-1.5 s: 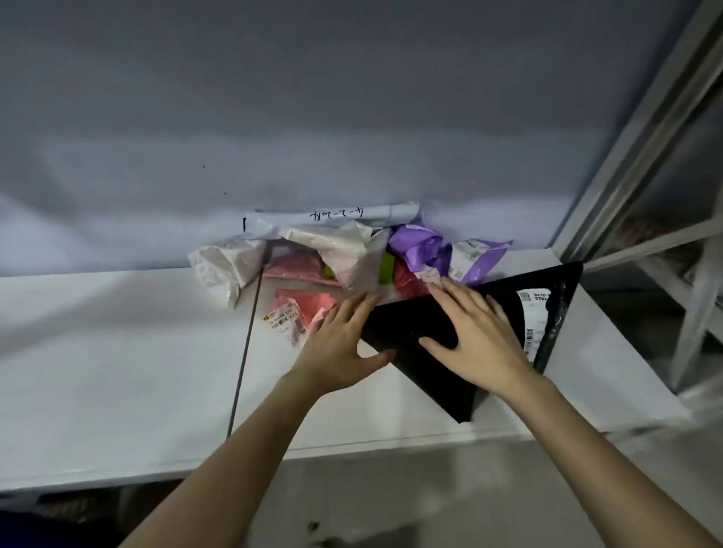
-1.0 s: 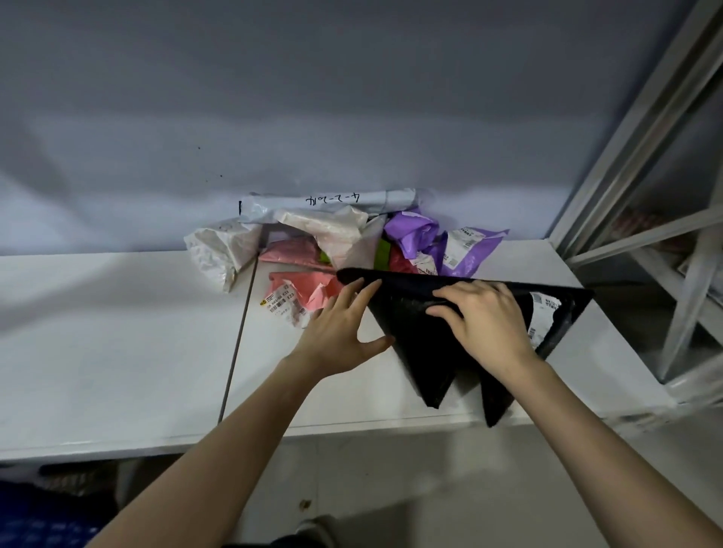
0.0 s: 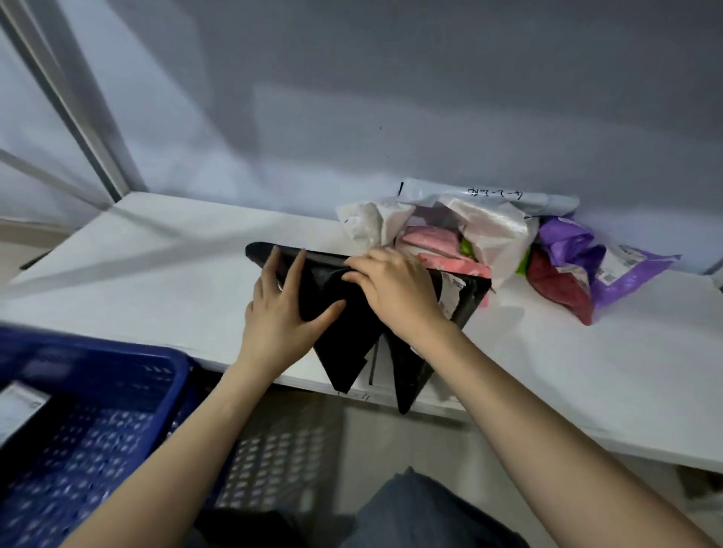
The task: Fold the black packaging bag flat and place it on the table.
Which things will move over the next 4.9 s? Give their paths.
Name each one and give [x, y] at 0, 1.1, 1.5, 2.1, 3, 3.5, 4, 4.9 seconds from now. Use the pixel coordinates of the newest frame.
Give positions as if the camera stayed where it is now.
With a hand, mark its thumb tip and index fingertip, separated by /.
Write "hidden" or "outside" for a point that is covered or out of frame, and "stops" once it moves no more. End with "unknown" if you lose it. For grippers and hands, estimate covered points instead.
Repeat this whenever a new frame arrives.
black bubble mailer bag: [361, 303] [369, 284] [361, 279] [361, 272] [352, 317] [353, 322] [352, 330] [346, 326]
left hand: [341, 303]/[302, 250] [336, 317]/[342, 271] [331, 312]/[272, 252] [325, 320]/[298, 272] [304, 327]/[258, 290] [336, 326]/[332, 293] [325, 339]/[323, 306] [286, 320]/[243, 297]
right hand: [348, 278]/[351, 271] [399, 311]/[391, 268] [385, 321]/[399, 270] [409, 289]/[415, 252] [391, 317]/[387, 301] [367, 321]/[373, 293] [366, 332]/[372, 303] [391, 340]/[392, 295]

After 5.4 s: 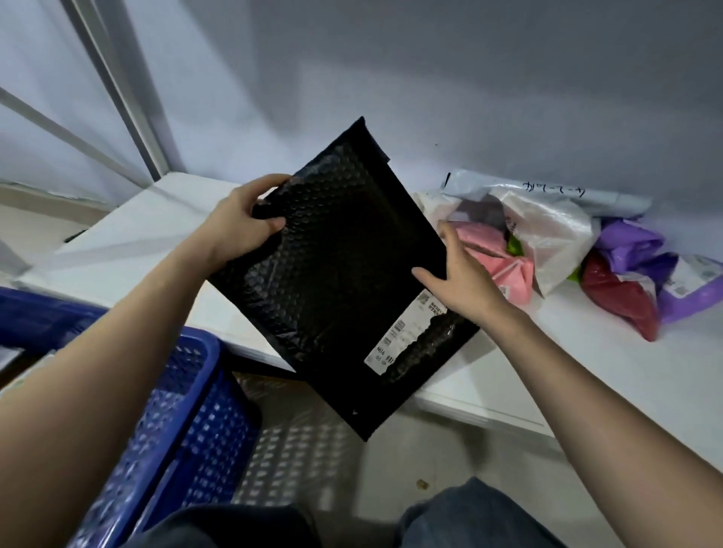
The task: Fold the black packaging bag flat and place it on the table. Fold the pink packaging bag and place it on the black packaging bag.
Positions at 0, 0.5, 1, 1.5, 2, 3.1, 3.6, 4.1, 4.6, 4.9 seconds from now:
black bubble mailer bag: [352, 277] [311, 246] [281, 252] [277, 261] stops
pink mailer bag with label: [503, 275] [503, 275] [503, 275] [503, 275] [503, 275] [503, 275] [503, 275] [495, 279] [465, 260] [442, 288]
left hand: [278, 222]/[296, 183] [288, 208]/[283, 165] [282, 258]/[257, 225] [282, 289]/[258, 259] [283, 300]/[264, 273] [424, 275]/[400, 227] [478, 305]/[460, 258] [462, 299]/[446, 261] [434, 266]/[415, 240] [421, 276]/[403, 289]
right hand: [410, 268]/[435, 218] [394, 247]/[388, 230] [349, 246]/[352, 231] [317, 266]/[331, 250] [305, 287]/[313, 263] [442, 263]/[455, 226] [503, 302]/[528, 262] [507, 290]/[514, 297] [487, 278]/[490, 272] [479, 275]/[475, 276]

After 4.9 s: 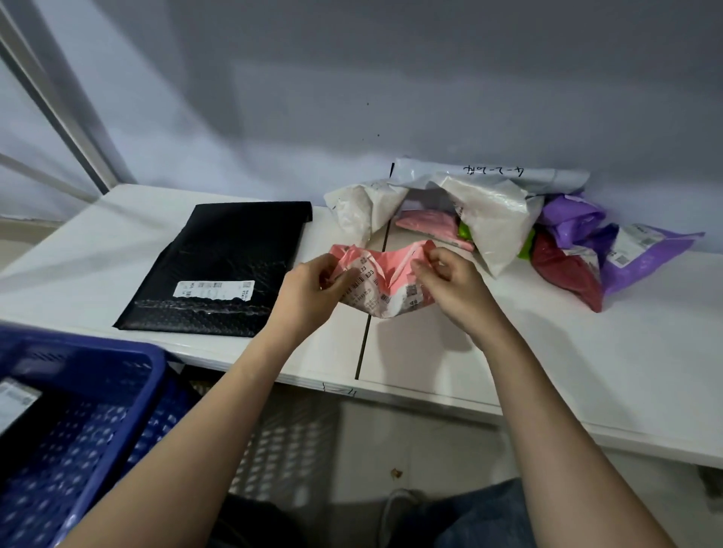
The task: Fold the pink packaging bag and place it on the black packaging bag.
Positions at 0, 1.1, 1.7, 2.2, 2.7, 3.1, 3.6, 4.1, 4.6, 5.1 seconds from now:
pink mailer bag with label: [382, 278] [384, 315] [385, 297] [380, 284] [367, 273] [379, 301] [378, 300] [389, 288] [358, 265] [365, 307]
left hand: [354, 268]/[339, 283] [362, 254]/[358, 246] [339, 236]/[352, 234] [339, 242]/[343, 259] [339, 244]/[326, 261] [355, 252]/[356, 265] [351, 256]/[343, 270] [356, 269]/[351, 273] [317, 262]/[317, 263] [336, 311]/[329, 285]
right hand: [410, 262]/[407, 263] [383, 279]/[393, 288] [401, 269]/[406, 278] [406, 261]/[412, 274] [407, 259]/[413, 272] [409, 246]/[414, 269] [417, 248]/[419, 255] [430, 250]/[432, 258] [365, 312]/[390, 276] [372, 332]/[389, 297]

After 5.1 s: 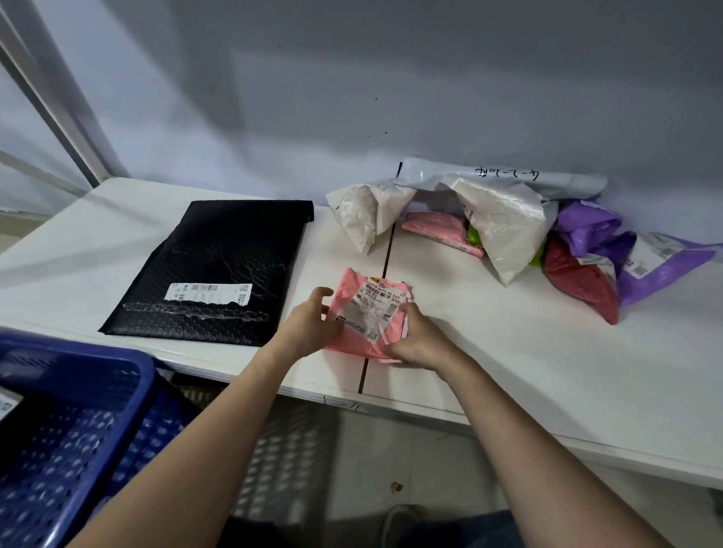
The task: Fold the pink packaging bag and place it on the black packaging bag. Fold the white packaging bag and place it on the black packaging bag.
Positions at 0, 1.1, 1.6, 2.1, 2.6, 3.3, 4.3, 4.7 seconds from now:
white padded mailer bag: [505, 221] [505, 221] [494, 229] [420, 253] [387, 318] [372, 285] [400, 293] [407, 281]
left hand: [338, 318]/[332, 290] [444, 252]/[443, 206] [457, 260]/[458, 214] [363, 222]/[340, 192] [353, 250]/[366, 265] [341, 237]/[319, 262] [338, 229]/[344, 251] [349, 260]/[347, 271]
right hand: [377, 343]/[395, 305] [510, 229]/[525, 183] [514, 234]/[507, 215] [484, 227]/[465, 211] [431, 281]/[420, 274] [403, 267]/[420, 279] [438, 241]/[443, 261] [460, 242]/[462, 249]

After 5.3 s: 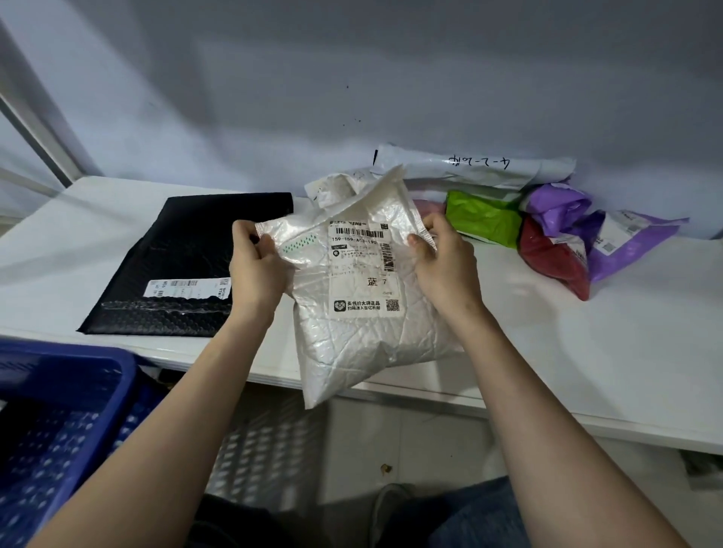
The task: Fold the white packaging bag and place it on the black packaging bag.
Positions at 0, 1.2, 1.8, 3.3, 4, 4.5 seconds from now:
white padded mailer bag: [361, 288] [358, 332] [354, 331] [353, 332] [356, 331] [310, 236]
left hand: [267, 258]/[268, 240] [342, 300]/[327, 268] [350, 320]/[337, 285] [349, 324]/[343, 289] [348, 393]/[368, 340] [262, 208]/[271, 198]
right hand: [411, 232]/[414, 229] [376, 290]/[390, 258] [357, 323]/[362, 290] [353, 325]/[360, 293] [376, 326]/[369, 303] [408, 213]/[399, 203]

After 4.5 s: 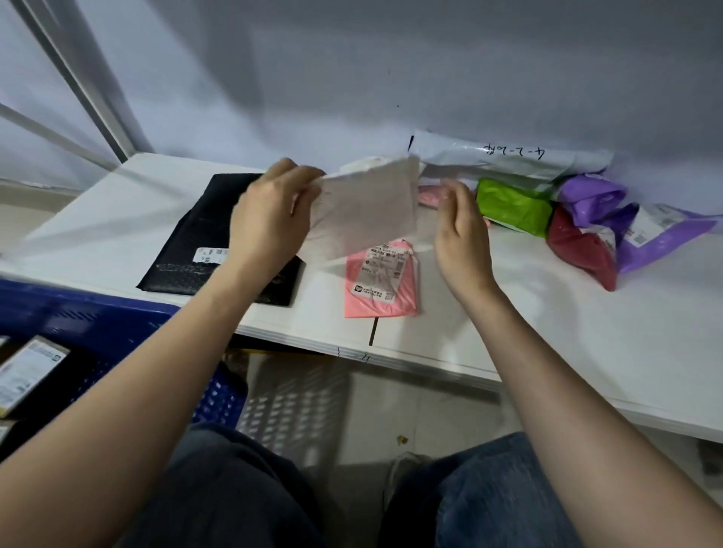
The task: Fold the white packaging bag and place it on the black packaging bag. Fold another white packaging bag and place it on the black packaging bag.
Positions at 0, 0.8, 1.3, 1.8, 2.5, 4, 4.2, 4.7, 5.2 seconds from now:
white padded mailer bag: [356, 209] [186, 168] [231, 220] [240, 223] [235, 227] stops
smaller crumpled white mailer bag: [380, 185] [380, 185] [380, 185] [380, 185] [380, 185] [384, 185] [375, 197] [346, 249] [346, 255]
left hand: [315, 182]/[322, 174] [160, 227]/[149, 217] [209, 250]/[172, 255] [260, 245]/[251, 221] [291, 225]/[272, 184] [378, 192]/[375, 192] [367, 177]/[361, 176] [310, 203]/[310, 186] [310, 194]/[316, 193]
right hand: [445, 193]/[436, 185] [267, 237]/[280, 213] [270, 249]/[275, 231] [261, 254]/[269, 227] [312, 244]/[326, 208] [403, 237]/[415, 208] [398, 227]/[416, 192] [388, 219]/[389, 205] [381, 234]/[389, 243]

